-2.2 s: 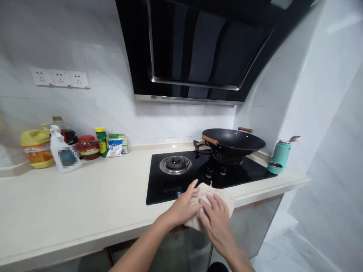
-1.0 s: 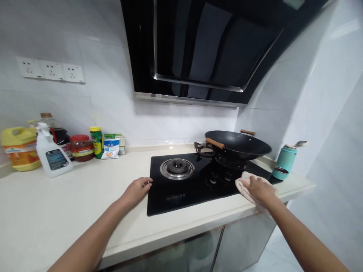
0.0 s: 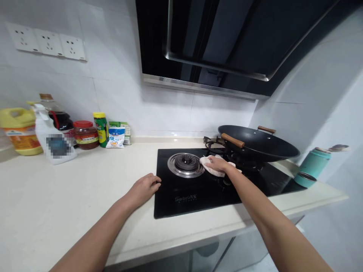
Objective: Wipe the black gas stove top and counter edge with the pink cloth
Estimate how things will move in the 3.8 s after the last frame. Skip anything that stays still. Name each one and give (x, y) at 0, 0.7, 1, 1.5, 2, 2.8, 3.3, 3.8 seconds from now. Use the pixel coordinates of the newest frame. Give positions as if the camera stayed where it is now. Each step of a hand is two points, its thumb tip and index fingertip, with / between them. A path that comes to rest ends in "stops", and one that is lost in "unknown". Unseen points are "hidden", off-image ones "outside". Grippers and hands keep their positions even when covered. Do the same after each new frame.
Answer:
pink cloth: (214, 165) (197, 187) (209, 190) (252, 185) (231, 170) (269, 194) (247, 180) (228, 168)
right hand: (206, 164)/(207, 160) (189, 196)/(189, 186) (206, 196)/(204, 188) (255, 176)/(253, 175) (226, 160)/(224, 161) (266, 188)/(256, 181) unknown

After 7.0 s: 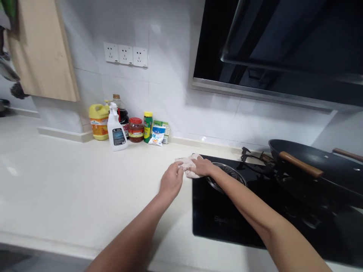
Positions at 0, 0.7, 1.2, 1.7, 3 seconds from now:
pink cloth: (191, 165) (194, 213) (197, 196) (192, 218) (178, 178)
left hand: (180, 168)/(183, 163) (179, 162)/(180, 165) (178, 161)/(179, 164) (184, 167)/(186, 170) (172, 162)/(175, 159)
right hand: (188, 168)/(192, 161) (195, 209)/(190, 204) (226, 177)/(221, 170) (192, 234)/(187, 208) (165, 189)/(167, 173)

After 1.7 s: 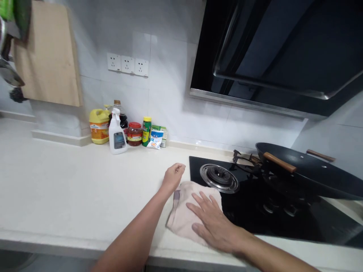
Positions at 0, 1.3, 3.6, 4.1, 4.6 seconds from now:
pink cloth: (193, 212) (178, 179) (145, 163) (158, 217) (81, 192)
left hand: (185, 167)/(186, 170) (173, 163)/(176, 160) (161, 163)/(157, 157) (179, 231)/(179, 204) (111, 186)/(106, 175)
right hand: (194, 225)/(187, 204) (166, 189)/(167, 175) unknown

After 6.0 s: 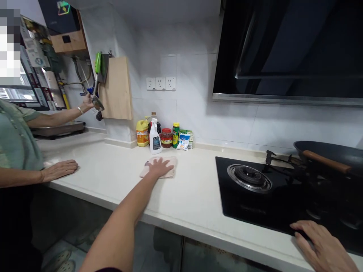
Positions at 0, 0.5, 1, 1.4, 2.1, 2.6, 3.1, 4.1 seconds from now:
pink cloth: (159, 167) (105, 182) (165, 192) (180, 222) (98, 193) (139, 206) (209, 227) (299, 254)
left hand: (174, 166)/(169, 161) (127, 175)/(120, 170) (182, 195)/(178, 182) (186, 241)/(190, 213) (97, 208)/(107, 188) (138, 222)/(147, 200) (207, 243)/(216, 220) outside/(302, 260)

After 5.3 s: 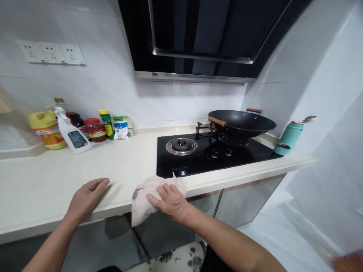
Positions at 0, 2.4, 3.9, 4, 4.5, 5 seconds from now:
pink cloth: (156, 196) (261, 170) (240, 164) (228, 167) (183, 169) (156, 194)
right hand: (157, 200)/(148, 196) (262, 176)/(259, 166) (232, 157)/(236, 156) (222, 160)/(226, 159) (171, 164)/(176, 159) (147, 195)/(150, 186)

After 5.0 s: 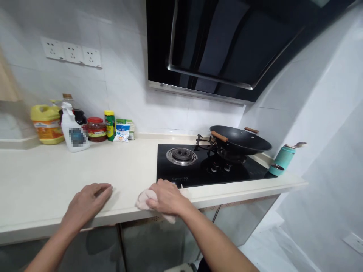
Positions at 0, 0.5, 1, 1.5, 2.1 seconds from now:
pink cloth: (156, 202) (232, 182) (238, 170) (224, 162) (218, 162)
right hand: (147, 203)/(150, 193) (228, 176)/(227, 172) (230, 162)/(232, 162) (215, 158)/(216, 163) (221, 173)/(223, 179)

